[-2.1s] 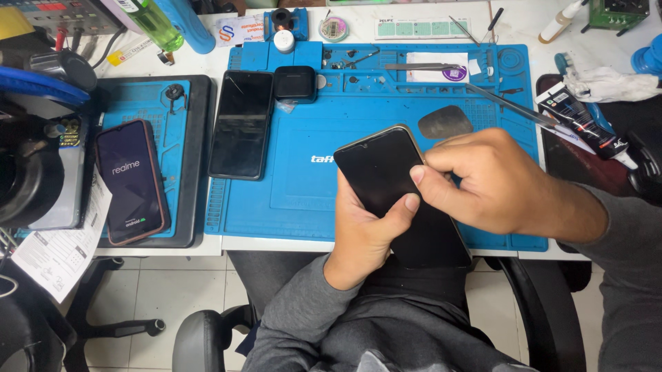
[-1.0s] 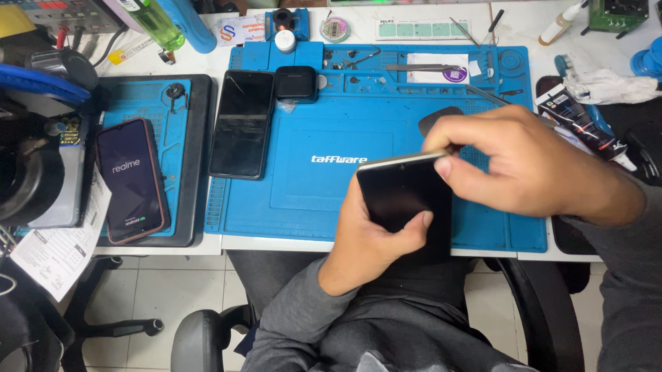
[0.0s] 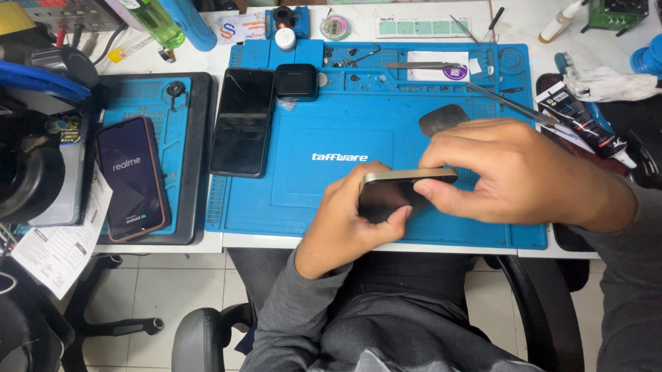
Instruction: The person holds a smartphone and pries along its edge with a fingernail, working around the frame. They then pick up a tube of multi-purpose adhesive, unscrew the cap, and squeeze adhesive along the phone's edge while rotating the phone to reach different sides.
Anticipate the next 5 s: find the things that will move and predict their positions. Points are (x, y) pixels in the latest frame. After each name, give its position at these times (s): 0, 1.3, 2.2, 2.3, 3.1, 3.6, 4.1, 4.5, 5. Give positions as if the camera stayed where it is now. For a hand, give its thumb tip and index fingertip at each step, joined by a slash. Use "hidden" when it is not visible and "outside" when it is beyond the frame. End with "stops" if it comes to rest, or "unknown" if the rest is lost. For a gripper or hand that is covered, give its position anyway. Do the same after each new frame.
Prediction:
black smartphone with gold frame: (403, 199) (404, 200) (354, 182) (355, 180) (489, 191) (476, 196) (460, 213) (461, 221) (456, 226)
left hand: (409, 217)/(396, 178) (415, 211)/(395, 176) (370, 180)/(344, 133) (375, 178)/(350, 129) (460, 238)/(473, 184) (452, 234)/(470, 180) (448, 238)/(453, 193) (449, 244)/(456, 196) (442, 251)/(447, 201)
right hand: (427, 196)/(435, 179) (407, 199)/(412, 178) (349, 156)/(359, 134) (353, 152)/(362, 130) (514, 133)/(508, 144) (521, 159)/(508, 122) (501, 167)/(492, 148) (499, 180)/(487, 156) (499, 191)/(473, 164)

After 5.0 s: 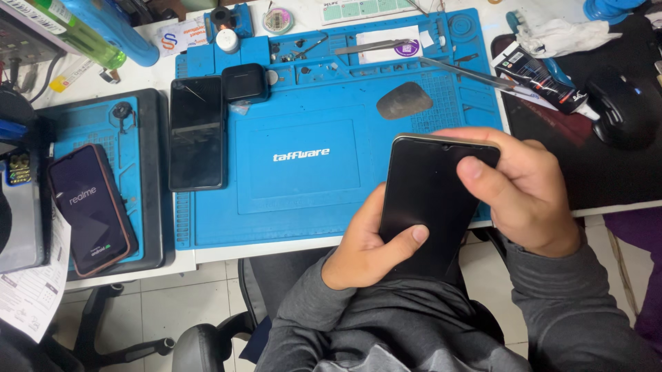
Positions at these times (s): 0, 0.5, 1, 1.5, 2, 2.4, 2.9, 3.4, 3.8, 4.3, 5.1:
black smartphone with gold frame: (431, 205) (414, 199) (430, 205) (437, 201) (443, 208) (431, 200) (433, 200) (422, 200) (384, 190) (393, 186) (398, 197)
left hand: (422, 231)/(422, 180) (408, 226)/(403, 176) (417, 236)/(420, 197) (421, 236)/(425, 201) (429, 242)/(430, 204) (418, 232)/(420, 196) (423, 230)/(424, 194) (419, 228)/(416, 188) (387, 211)/(377, 167) (396, 208)/(388, 168) (401, 224)/(396, 178)
right hand: (465, 164)/(438, 140) (436, 197)/(426, 140) (455, 172)/(457, 175) (445, 171)/(443, 158) (448, 174)/(456, 170) (468, 172)/(446, 148) (460, 170)/(442, 144) (418, 160)/(422, 146) (402, 143)/(358, 121) (375, 137)/(382, 135) (381, 159)/(391, 149)

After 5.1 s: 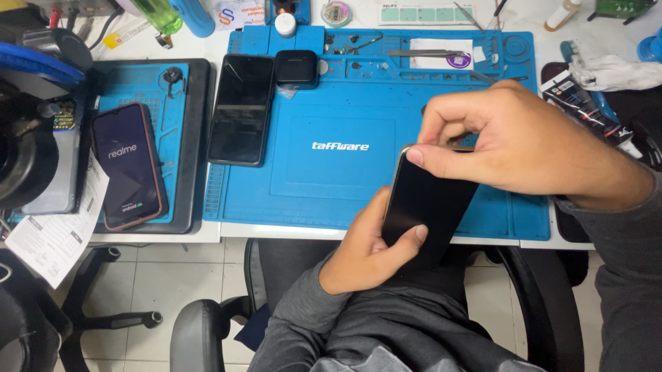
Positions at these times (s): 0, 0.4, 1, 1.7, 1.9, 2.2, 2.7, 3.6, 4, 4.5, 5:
black smartphone with gold frame: (426, 205) (406, 200) (409, 216) (409, 221) (410, 221) (412, 215) (422, 205) (425, 211) (427, 197) (406, 198) (390, 187)
left hand: (423, 232)/(424, 186) (400, 223)/(396, 170) (404, 240)/(406, 175) (396, 240)/(418, 171) (398, 240)/(417, 174) (404, 240)/(405, 178) (418, 235)/(416, 190) (419, 242)/(419, 198) (398, 227)/(391, 179) (358, 189)/(331, 161) (343, 166)/(320, 133)
right hand: (419, 164)/(428, 156) (427, 162)/(392, 129) (447, 223)/(389, 142) (440, 226)/(401, 131) (438, 221)/(400, 129) (458, 167)/(423, 141) (418, 176)/(445, 167) (418, 183)/(412, 165) (444, 151)/(439, 139) (491, 196)/(480, 169) (472, 200)/(473, 184)

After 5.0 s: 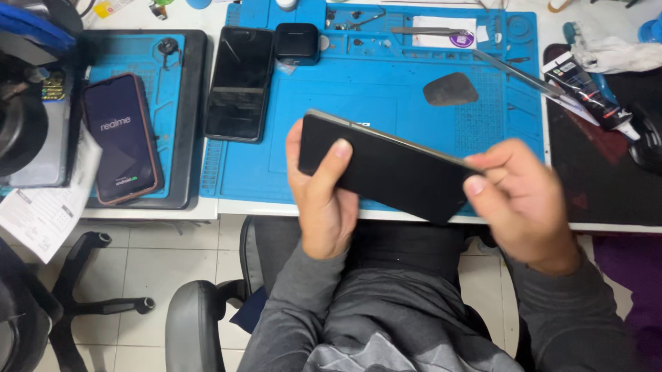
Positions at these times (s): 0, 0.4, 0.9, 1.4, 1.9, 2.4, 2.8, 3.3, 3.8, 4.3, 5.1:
black smartphone with gold frame: (389, 168) (381, 176) (388, 180) (402, 190) (412, 200) (426, 214) (433, 221) (445, 224) (464, 153) (426, 174) (411, 178)
left hand: (343, 145)/(319, 112) (359, 140)/(345, 115) (379, 150)/(361, 124) (401, 165)/(376, 142) (422, 182)/(395, 155) (442, 201)/(416, 174) (449, 215)/(429, 184) (456, 231)/(441, 193) (386, 182)/(375, 139) (355, 164)/(342, 134) (351, 174)/(331, 143)
right hand: (470, 182)/(471, 167) (446, 228)/(455, 220) (437, 218)/(464, 227) (435, 199)/(468, 209) (441, 185)/(468, 204) (460, 174)/(482, 199) (469, 180)/(472, 183) (439, 207)/(453, 202) (556, 140)/(561, 110) (514, 181)/(508, 130) (505, 171)/(493, 156)

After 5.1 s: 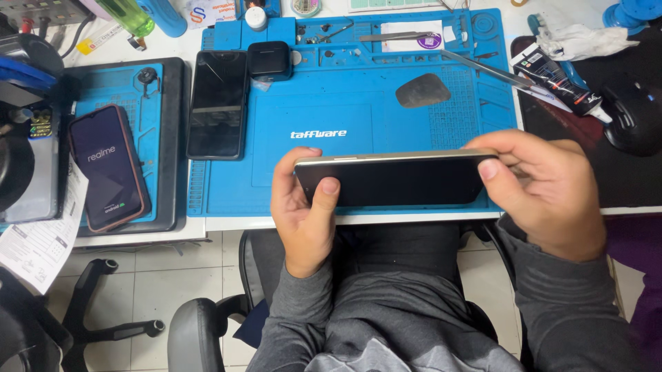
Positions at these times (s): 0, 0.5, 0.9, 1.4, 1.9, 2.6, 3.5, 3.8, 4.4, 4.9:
black smartphone with gold frame: (394, 180) (385, 175) (384, 176) (378, 176) (377, 176) (380, 174) (388, 174) (380, 176) (393, 179) (381, 212)
left hand: (335, 180)/(314, 152) (347, 177)/(334, 153) (344, 173)/(336, 152) (344, 173)/(335, 152) (346, 169)/(337, 149) (345, 168)/(335, 146) (350, 169)/(341, 146) (346, 169)/(336, 144) (359, 172)/(342, 143) (375, 182)/(362, 168)
right hand: (485, 164)/(472, 150) (437, 167)/(433, 151) (442, 169)/(434, 153) (397, 167)/(390, 153) (340, 161)/(344, 151) (430, 160)/(426, 150) (417, 164)/(414, 151) (391, 161)/(394, 153) (368, 162)/(361, 147) (408, 180)/(403, 152)

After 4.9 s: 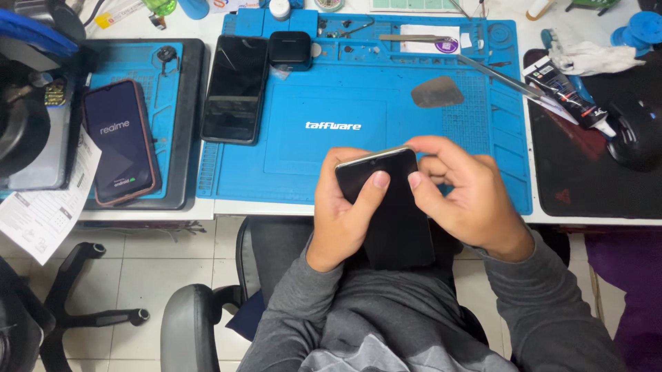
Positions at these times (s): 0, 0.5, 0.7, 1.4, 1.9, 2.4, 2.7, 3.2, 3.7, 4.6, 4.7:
black smartphone with gold frame: (387, 209) (391, 215) (394, 217) (394, 219) (394, 222) (403, 227) (404, 231) (405, 229) (407, 229) (427, 202) (425, 202)
left hand: (384, 178)/(371, 164) (389, 185)/(377, 171) (395, 188)/(382, 173) (395, 191)/(384, 174) (394, 196)/(384, 178) (408, 198)/(399, 182) (415, 201)/(403, 184) (410, 194)/(405, 178) (408, 195)/(405, 181) (408, 222)/(413, 182) (408, 224)/(413, 184)
right hand: (415, 179)/(412, 152) (421, 196)/(413, 167) (422, 183)/(420, 170) (422, 183)/(421, 171) (446, 179)/(447, 138) (437, 182)/(430, 171) (434, 190)/(439, 183) (424, 189)/(435, 181) (423, 189)/(428, 178) (575, 118)/(548, 146) (520, 135)/(505, 151)

